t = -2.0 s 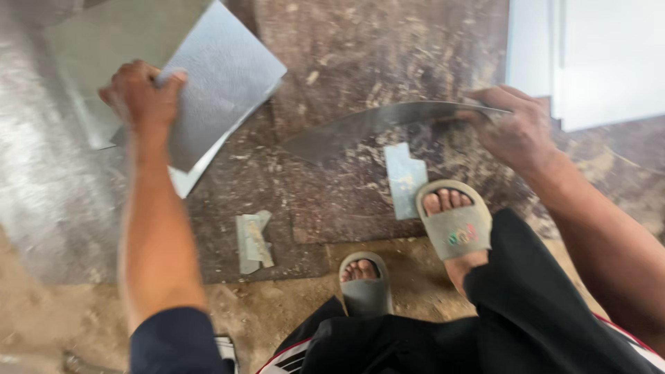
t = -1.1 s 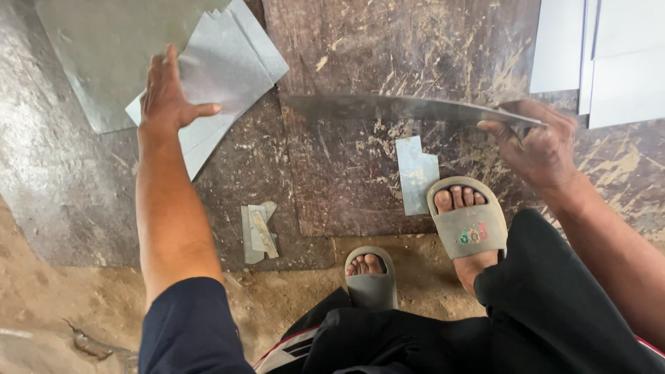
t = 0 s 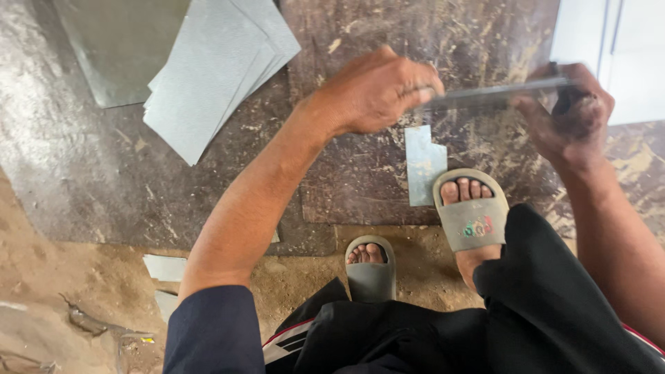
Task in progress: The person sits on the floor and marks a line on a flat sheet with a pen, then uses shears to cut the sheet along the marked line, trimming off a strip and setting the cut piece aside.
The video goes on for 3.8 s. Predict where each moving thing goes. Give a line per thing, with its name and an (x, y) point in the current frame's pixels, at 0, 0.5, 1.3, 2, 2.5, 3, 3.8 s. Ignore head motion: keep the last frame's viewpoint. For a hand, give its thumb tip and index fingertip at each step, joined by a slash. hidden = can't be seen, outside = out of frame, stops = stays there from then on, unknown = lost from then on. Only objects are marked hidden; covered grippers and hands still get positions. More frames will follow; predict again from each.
bunch of thin metal sheets: (457, 99) (418, 97) (412, 102) (464, 112) (660, 64) outside (662, 106)
dark metal scribing pen: (558, 88) (533, 104) (538, 87) (503, 94) (615, 142) (568, 152) (514, 164)
rectangular metal sheet: (206, 75) (206, 75) (400, 51) hidden hidden hidden hidden
left hand: (430, 100)/(437, 94) (225, 72)/(157, 16) (382, 42)/(380, 44) (368, 105)/(378, 102) outside/(565, 17) (431, 154)/(455, 120) (411, 168)/(407, 123)
right hand: (518, 99)/(531, 87) (522, 94)/(530, 107) (505, 93)/(526, 81) (490, 109)/(489, 101) (588, 126)/(580, 144) (645, 122)/(642, 130) (495, 170)/(498, 174)

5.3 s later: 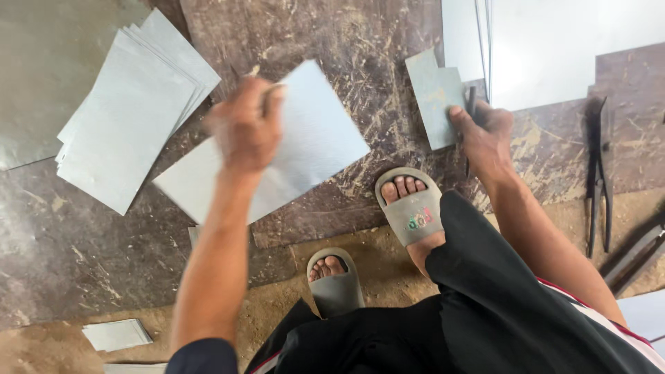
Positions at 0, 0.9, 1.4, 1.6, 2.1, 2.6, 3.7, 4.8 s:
small notched metal template: (436, 99) (357, 94) (366, 98) (367, 98) (369, 102) (369, 103) (374, 106) (373, 94)
dark metal scribing pen: (471, 116) (414, 117) (416, 116) (416, 117) (418, 118) (419, 118) (432, 162) (459, 99)
rectangular metal sheet: (272, 145) (300, 133) stops
left hand: (277, 87)/(272, 104) (372, 132)/(347, 87) (378, 132)/(352, 88) (378, 132)/(353, 88) (380, 132)/(353, 88) (377, 133)/(353, 89) (377, 129)/(355, 85) (378, 130)/(357, 85)
right hand: (455, 109)/(453, 107) (393, 129)/(412, 131) (393, 129)/(415, 131) (394, 129)/(415, 132) (393, 129)/(416, 131) (399, 126)/(421, 134) (405, 147)/(415, 166) (427, 96)/(421, 105)

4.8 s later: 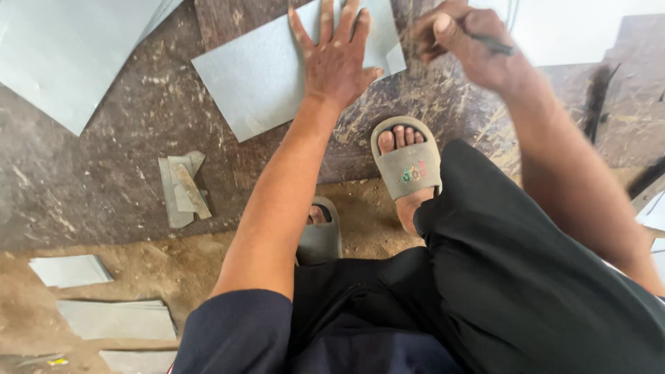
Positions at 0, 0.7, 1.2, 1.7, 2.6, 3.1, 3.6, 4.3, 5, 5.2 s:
small notched metal template: (379, 29) (373, 50) (367, 36) (372, 36) (380, 47) (381, 46) (382, 46) (350, 91) (415, 62) (415, 63)
dark metal scribing pen: (476, 39) (411, 67) (415, 67) (629, 47) (432, 21) hidden hidden hidden (428, 79) (428, 77)
rectangular metal sheet: (296, 60) (296, 60) (296, 60) (296, 60) (296, 60) (296, 60) (296, 60) (313, 54) (286, 9) (302, 13)
left hand: (378, 72)/(365, 12) (378, 59)/(348, 2) (373, 43)/outside (367, 47)/outside (370, 46)/(355, 6) unknown
right hand: (443, 31)/(434, 43) (401, 75)/(423, 74) (405, 74)/(423, 71) outside/(592, 22) (393, 7)/(396, 30) (395, 12)/(402, 30) unknown

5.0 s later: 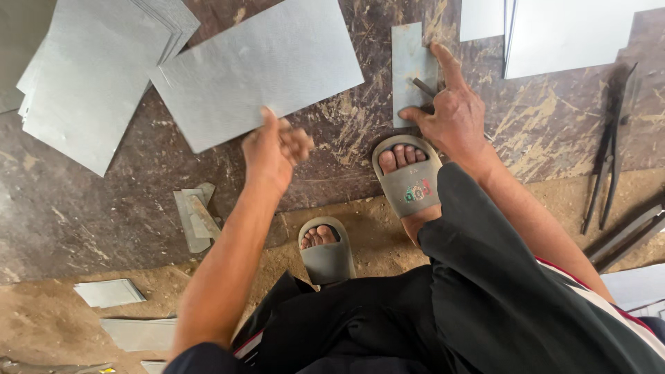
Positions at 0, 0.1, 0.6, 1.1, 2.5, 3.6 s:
small notched metal template: (414, 75) (414, 76) (407, 95) (329, 52) (355, 70) (354, 72)
dark metal scribing pen: (428, 90) (428, 89) (475, 87) (474, 86) (407, 80) (456, 125)
rectangular metal sheet: (258, 71) (272, 76) stops
left hand: (274, 111)/(289, 122) (324, 132)/(325, 139) (393, 72)/(403, 41) (314, 36)/outside (352, 87)/(324, 46) (353, 87)/(328, 46)
right hand: (404, 118)/(437, 107) (407, 117)/(437, 103) (446, 93)/(461, 97) (446, 94)/(460, 94) (385, 91)/(408, 88) (422, 95)/(413, 118)

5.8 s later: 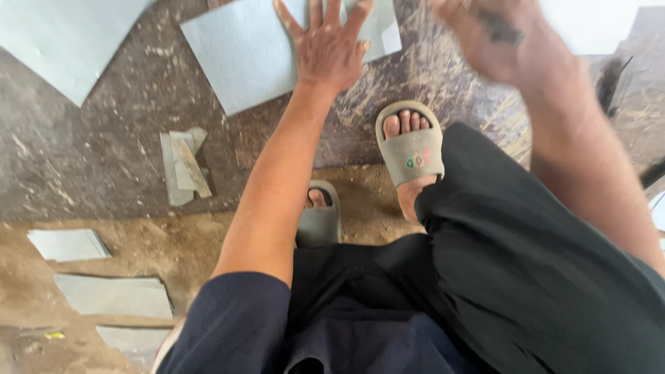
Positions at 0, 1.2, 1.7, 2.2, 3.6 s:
dark metal scribing pen: (497, 26) (412, 51) (445, 50) (451, 2) outside
left hand: (363, 43)/outside (360, 30)/outside stops
right hand: (463, 7)/(458, 30) (391, 62)/(421, 63) (413, 44)/(430, 70) outside outside/(417, 10)

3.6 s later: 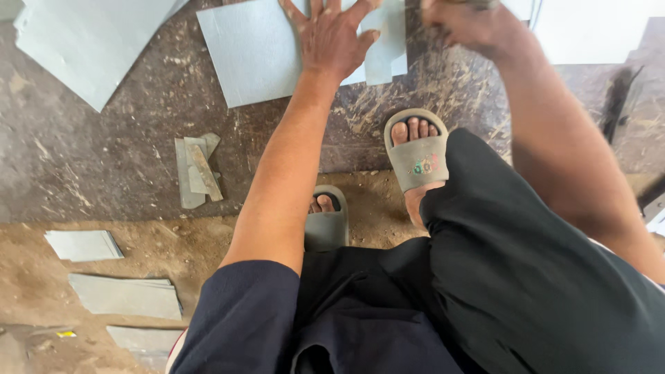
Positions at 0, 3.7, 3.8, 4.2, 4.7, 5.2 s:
small notched metal template: (384, 35) (372, 97) stops
dark metal scribing pen: (473, 3) (496, 43) (497, 40) (498, 42) (492, 37) (486, 22)
rectangular metal sheet: (299, 37) (386, 42) (390, 46) (387, 46) (398, 52) (381, 46)
right hand: (428, 9)/(427, 20) (460, 37)/(467, 32) (461, 37)/(468, 33) (462, 35)/(468, 35) (464, 30)/(472, 10) (452, 22)/(458, 6)

